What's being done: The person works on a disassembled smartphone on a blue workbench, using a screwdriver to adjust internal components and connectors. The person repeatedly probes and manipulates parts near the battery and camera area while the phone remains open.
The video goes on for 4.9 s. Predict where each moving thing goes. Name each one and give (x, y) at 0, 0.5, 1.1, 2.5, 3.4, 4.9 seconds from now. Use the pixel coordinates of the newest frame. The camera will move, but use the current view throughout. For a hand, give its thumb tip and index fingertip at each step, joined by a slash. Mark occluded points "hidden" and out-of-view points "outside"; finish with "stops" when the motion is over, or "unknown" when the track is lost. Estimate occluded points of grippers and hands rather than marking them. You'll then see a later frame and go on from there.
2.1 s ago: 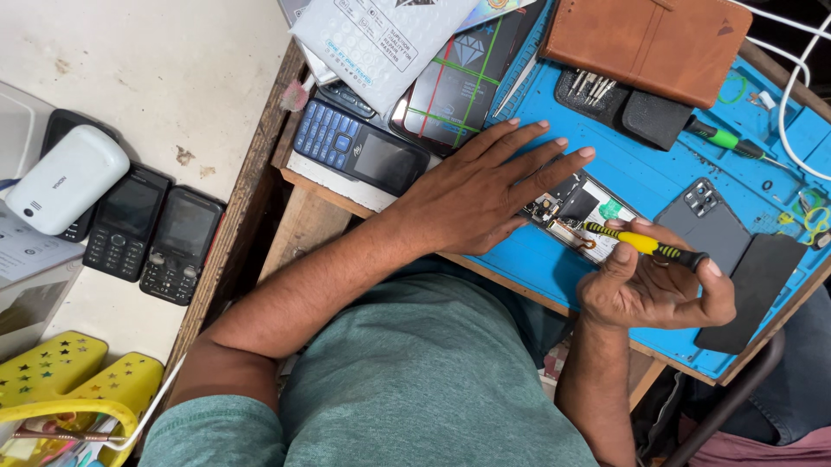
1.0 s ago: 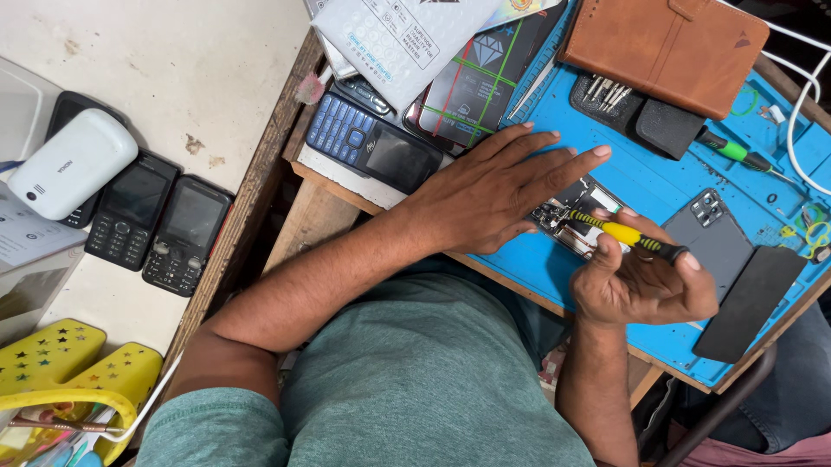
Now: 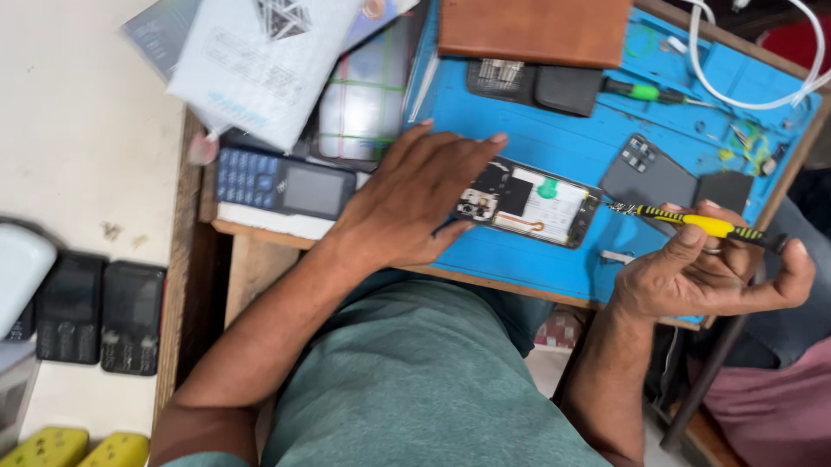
yellow and black screwdriver: (701, 224) (689, 252) (687, 246) (686, 241) (694, 236) (688, 153)
left hand: (473, 228)/(495, 137) (491, 228)/(520, 135) (498, 228)/(520, 134) (503, 239)/(537, 152) (499, 242)/(530, 154) (577, 195)/(568, 134)
right hand: (702, 224)/(783, 243) (690, 248)/(753, 277) (679, 244)/(743, 270) (652, 239)/(737, 250) (657, 239)/(758, 255) (685, 150)/(755, 161)

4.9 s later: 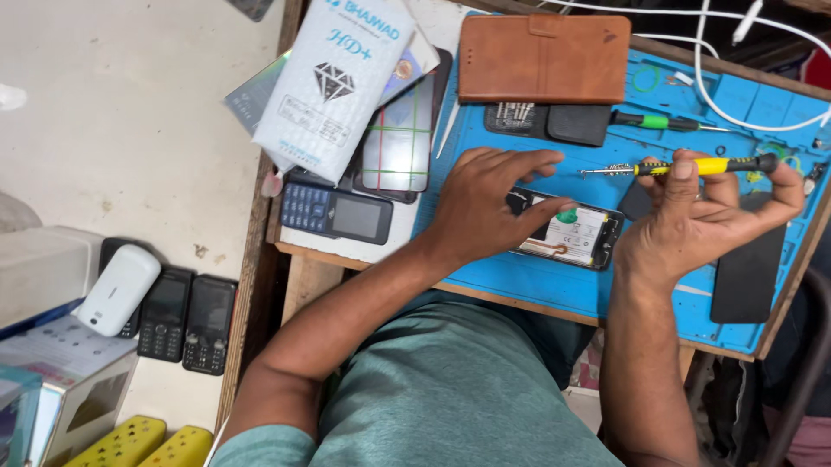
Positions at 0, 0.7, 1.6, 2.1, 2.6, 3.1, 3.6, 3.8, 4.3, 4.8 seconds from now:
yellow and black screwdriver: (688, 167) (666, 167) (664, 182) (671, 182) (601, 223) (564, 213) (563, 198) (560, 186) (607, 199) (706, 250)
left hand: (570, 212)/(556, 158) (568, 182)/(559, 174) (570, 184)/(554, 176) (563, 181)/(553, 171) (490, 177)/(480, 170) (478, 178)/(465, 169) (474, 180)/(463, 173) (474, 182)/(463, 173) (473, 182)/(467, 171) (482, 173)/(473, 164)
right hand: (683, 165)/(759, 171) (663, 161)/(735, 171) (644, 170)/(740, 197) (652, 170)/(760, 197) (580, 214)/(661, 231) (543, 208)/(620, 215) (544, 189)/(618, 195) (541, 181)/(615, 183) (586, 190)/(677, 202) (700, 241)/(796, 264)

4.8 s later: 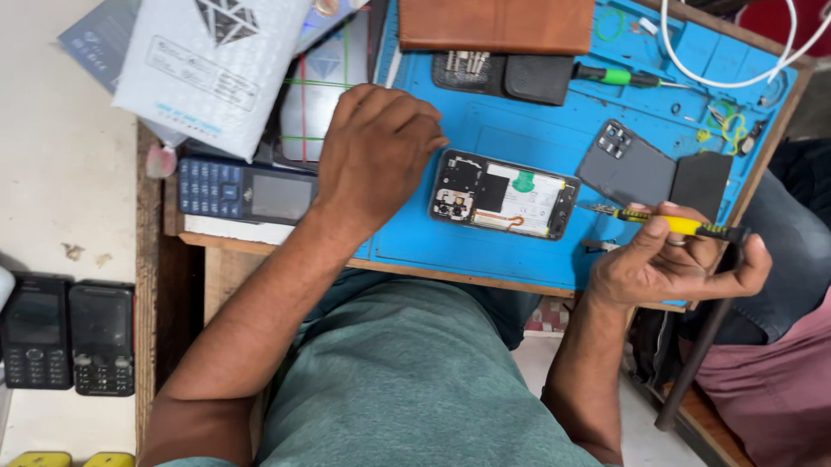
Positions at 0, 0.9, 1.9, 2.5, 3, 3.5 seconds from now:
yellow and black screwdriver: (671, 223) (652, 235) (654, 234) (654, 235) (651, 233) (624, 236)
right hand: (667, 214)/(754, 236) (651, 228)/(724, 249) (652, 224)/(726, 248) (649, 227)/(720, 249) (646, 225)/(718, 250) (612, 232)/(692, 255)

